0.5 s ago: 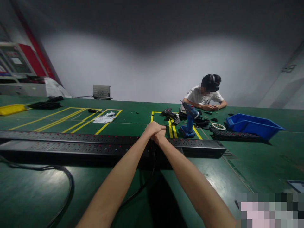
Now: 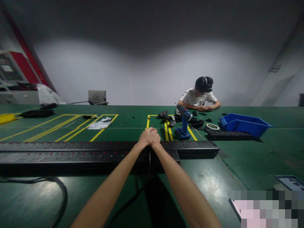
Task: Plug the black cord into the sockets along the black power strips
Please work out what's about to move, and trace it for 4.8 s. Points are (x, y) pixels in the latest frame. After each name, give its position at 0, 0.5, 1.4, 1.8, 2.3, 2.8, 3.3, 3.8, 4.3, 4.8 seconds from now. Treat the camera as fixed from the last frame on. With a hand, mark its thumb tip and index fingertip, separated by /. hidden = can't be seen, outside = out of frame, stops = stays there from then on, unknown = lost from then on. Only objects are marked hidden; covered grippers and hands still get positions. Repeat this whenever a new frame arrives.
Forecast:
left hand: (156, 130)/(157, 132) (154, 133)/(155, 130) (148, 139)/(147, 143) (147, 139)/(148, 141) (145, 144)/(149, 142) stops

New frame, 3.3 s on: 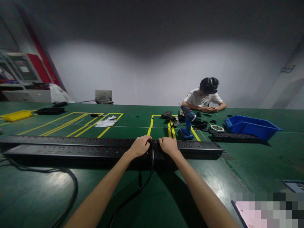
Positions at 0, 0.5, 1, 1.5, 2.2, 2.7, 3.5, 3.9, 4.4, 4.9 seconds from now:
right hand: (160, 138)/(163, 142) (160, 138)/(163, 143) (155, 149)/(152, 138) (153, 146)/(152, 140) (153, 142)/(152, 140) (155, 147)/(152, 140) (153, 148)/(152, 140) (154, 143)/(152, 140) (152, 143)/(152, 140) (153, 148)/(151, 140)

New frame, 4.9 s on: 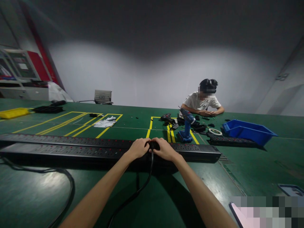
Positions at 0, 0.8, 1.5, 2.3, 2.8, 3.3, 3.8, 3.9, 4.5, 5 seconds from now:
black power cord with plug: (153, 145) (154, 144) (154, 145) (154, 145) (155, 144) (154, 144) (154, 145) (154, 144) (156, 143) (148, 161)
right hand: (153, 150)/(151, 142) (153, 144)/(152, 141) (153, 149)/(151, 142) (155, 148)/(152, 141) (156, 147)/(152, 141) (155, 148)/(152, 141) (155, 147)/(152, 141) (155, 147)/(152, 141) (159, 145)/(154, 137) (156, 158)/(142, 160)

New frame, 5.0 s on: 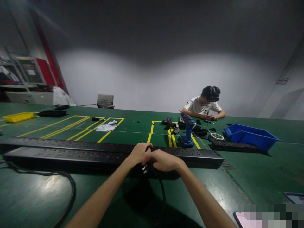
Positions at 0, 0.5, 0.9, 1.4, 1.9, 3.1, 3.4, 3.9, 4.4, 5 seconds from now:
black power cord with plug: (149, 167) (152, 184) (152, 184) (152, 184) (152, 184) (152, 184) (152, 184) (152, 184) (152, 184) (155, 183)
long black power strip: (124, 149) (124, 149) (124, 149) (123, 148) (122, 148) (119, 148) (118, 148) (118, 149) stops
left hand: (150, 149)/(153, 147) (150, 148)/(153, 147) (150, 148)/(153, 147) (153, 146)/(152, 146) (152, 146)/(150, 146) (147, 145)/(146, 147) (147, 145)/(145, 147) (147, 145)/(145, 147) (146, 145)/(147, 146) (146, 146)/(147, 146)
right hand: (157, 163)/(143, 165) (161, 146)/(156, 146) (195, 142)/(194, 140) (214, 153)/(219, 151) (218, 155)/(219, 154) (217, 154)/(217, 153) (218, 154)/(216, 153) (218, 154)/(216, 153) (208, 142)/(212, 142) (159, 193)/(155, 180)

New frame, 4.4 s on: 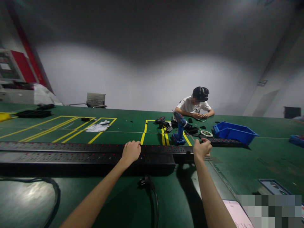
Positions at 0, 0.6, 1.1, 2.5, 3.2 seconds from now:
black power cord with plug: (146, 182) (149, 181) (148, 180) (153, 140) (146, 147)
right hand: (197, 139)/(201, 139) (152, 188)/(148, 177) (151, 185)/(147, 177) (149, 138)/(149, 137) (145, 142)/(148, 143)

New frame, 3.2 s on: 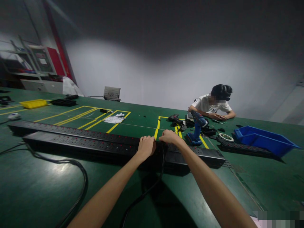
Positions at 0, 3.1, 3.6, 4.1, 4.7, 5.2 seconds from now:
left hand: (154, 141)/(154, 141) (170, 131)/(164, 133) (170, 133)/(165, 135) (168, 133)/(168, 133) (161, 142)/(163, 142) (162, 145)/(163, 138)

